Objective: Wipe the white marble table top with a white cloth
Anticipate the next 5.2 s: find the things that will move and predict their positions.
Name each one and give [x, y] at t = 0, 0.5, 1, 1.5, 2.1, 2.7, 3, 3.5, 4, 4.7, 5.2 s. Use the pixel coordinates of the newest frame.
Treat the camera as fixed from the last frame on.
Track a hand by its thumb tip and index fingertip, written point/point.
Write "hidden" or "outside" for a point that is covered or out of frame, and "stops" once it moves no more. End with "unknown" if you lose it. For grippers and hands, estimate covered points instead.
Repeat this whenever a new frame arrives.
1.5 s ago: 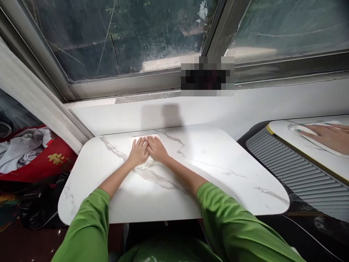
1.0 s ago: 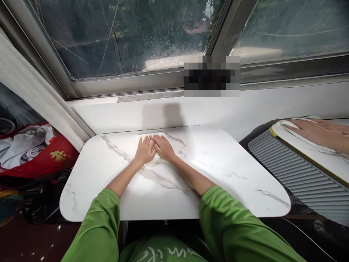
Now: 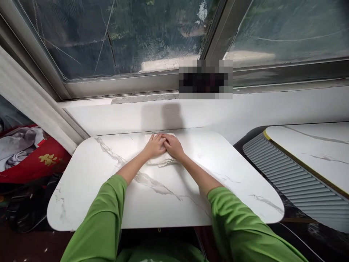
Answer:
white folded cloth: [162, 148] [162, 144] [195, 199] [189, 160] [181, 144] [237, 194] [235, 188] [207, 143] [209, 150] [234, 195] [187, 143]
left hand: [167, 148]/[167, 139] [166, 141]/[166, 135] [206, 200]/[200, 180] [196, 158]/[194, 148] [186, 141]/[186, 135] [258, 205]/[246, 178] [249, 189]/[240, 167] [217, 143]/[214, 133] [220, 151]/[217, 139] [245, 203]/[236, 178] [193, 141]/[192, 132]
right hand: [165, 142]/[159, 138] [167, 137]/[162, 134] [202, 190]/[192, 176] [195, 151]/[187, 146] [188, 137]/[181, 134] [243, 187]/[230, 172] [239, 176]/[226, 161] [213, 138]/[206, 133] [217, 145]/[209, 139] [237, 189]/[223, 172] [192, 137]/[185, 133]

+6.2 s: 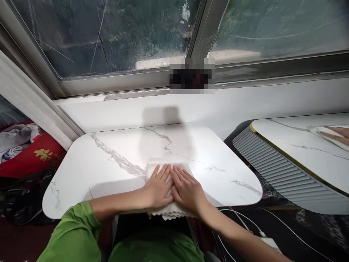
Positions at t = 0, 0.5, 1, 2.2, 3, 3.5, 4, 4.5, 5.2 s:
white folded cloth: [170, 188] [147, 143] [145, 155] [137, 149] [165, 148] [167, 145] [215, 179] [204, 141] [198, 140]
left hand: [177, 192]/[178, 170] [148, 140]/[149, 133] [147, 154]/[149, 145] [140, 146]/[140, 139] [169, 145]/[169, 137] [171, 142]/[170, 135] [226, 177]/[218, 161] [210, 139]/[209, 132] [205, 138]/[202, 132]
right hand: [174, 181]/[168, 168] [150, 136]/[145, 134] [149, 149]/[143, 143] [141, 142]/[135, 140] [168, 140]/[161, 137] [170, 138]/[163, 135] [221, 169]/[210, 161] [208, 134]/[201, 131] [202, 134]/[196, 131]

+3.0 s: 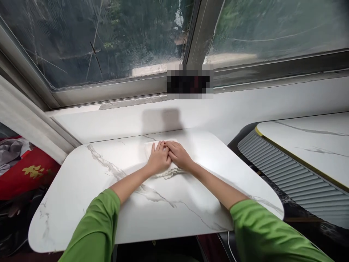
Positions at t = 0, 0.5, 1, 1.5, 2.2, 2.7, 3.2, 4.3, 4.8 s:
white folded cloth: [166, 158] [168, 154] [226, 195] [209, 149] [202, 148] [217, 205] [185, 166] [168, 201] [148, 153]
left hand: [170, 155]/[170, 146] [172, 152]/[171, 144] [239, 193]/[227, 174] [214, 147]/[212, 139] [209, 146]/[205, 139] [228, 206]/[220, 184] [194, 162]/[193, 153] [175, 199]/[175, 180] [149, 151]/[149, 142]
right hand: [169, 150]/[161, 146] [171, 147]/[163, 143] [232, 183]/[218, 173] [212, 142]/[204, 138] [206, 142]/[199, 138] [222, 196]/[211, 185] [193, 158]/[185, 153] [175, 193]/[165, 180] [151, 149]/[144, 142]

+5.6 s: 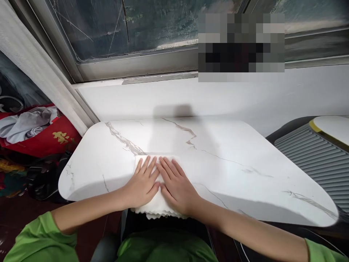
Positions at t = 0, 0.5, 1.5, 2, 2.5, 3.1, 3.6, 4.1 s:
white folded cloth: [158, 186] [137, 130] [116, 159] [122, 134] [149, 183] [167, 128] [180, 151] [189, 159]
left hand: [160, 180]/[164, 163] [137, 125]/[140, 119] [112, 153]/[116, 144] [120, 128]/[123, 124] [151, 174]/[156, 158] [166, 123]/[168, 117] [183, 150]/[181, 138] [196, 160]/[197, 146]
right hand: [161, 182]/[155, 162] [138, 128]/[136, 119] [112, 158]/[112, 142] [122, 131]/[122, 122] [154, 178]/[147, 157] [170, 123]/[166, 117] [186, 148]/[177, 138] [198, 156]/[189, 143]

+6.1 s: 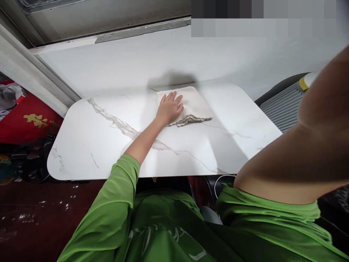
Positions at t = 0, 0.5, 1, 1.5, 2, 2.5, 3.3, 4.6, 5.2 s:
white folded cloth: [183, 107] [184, 106] [177, 110] [223, 149] [231, 98] [209, 150] [189, 104] [150, 132] [105, 131]
left hand: [181, 104]/[181, 96] [181, 104]/[182, 96] [176, 104]/[174, 93] [233, 147]/[232, 129] [233, 90]/[234, 81] [214, 146]/[216, 129] [191, 98]/[192, 90] [150, 128]/[152, 118] [101, 126]/[104, 117]

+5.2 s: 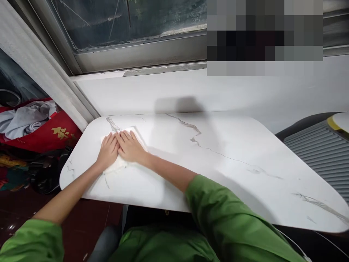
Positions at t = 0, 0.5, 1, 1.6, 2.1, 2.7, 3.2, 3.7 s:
white folded cloth: [120, 149] [127, 137] [166, 172] [176, 136] [222, 184] [223, 134] [297, 194] [260, 140]
left hand: [117, 143]/[120, 135] [124, 133]/[127, 126] [168, 166]/[172, 153] [175, 132]/[177, 124] [231, 185]/[226, 166] [227, 132]/[227, 123] [314, 193]/[304, 171] [265, 137]/[266, 127]
right hand: [119, 147]/[116, 134] [127, 136]/[125, 125] [169, 171]/[166, 150] [179, 135]/[175, 124] [233, 186]/[223, 162] [232, 130]/[224, 121] [312, 193]/[295, 166] [271, 137]/[262, 124]

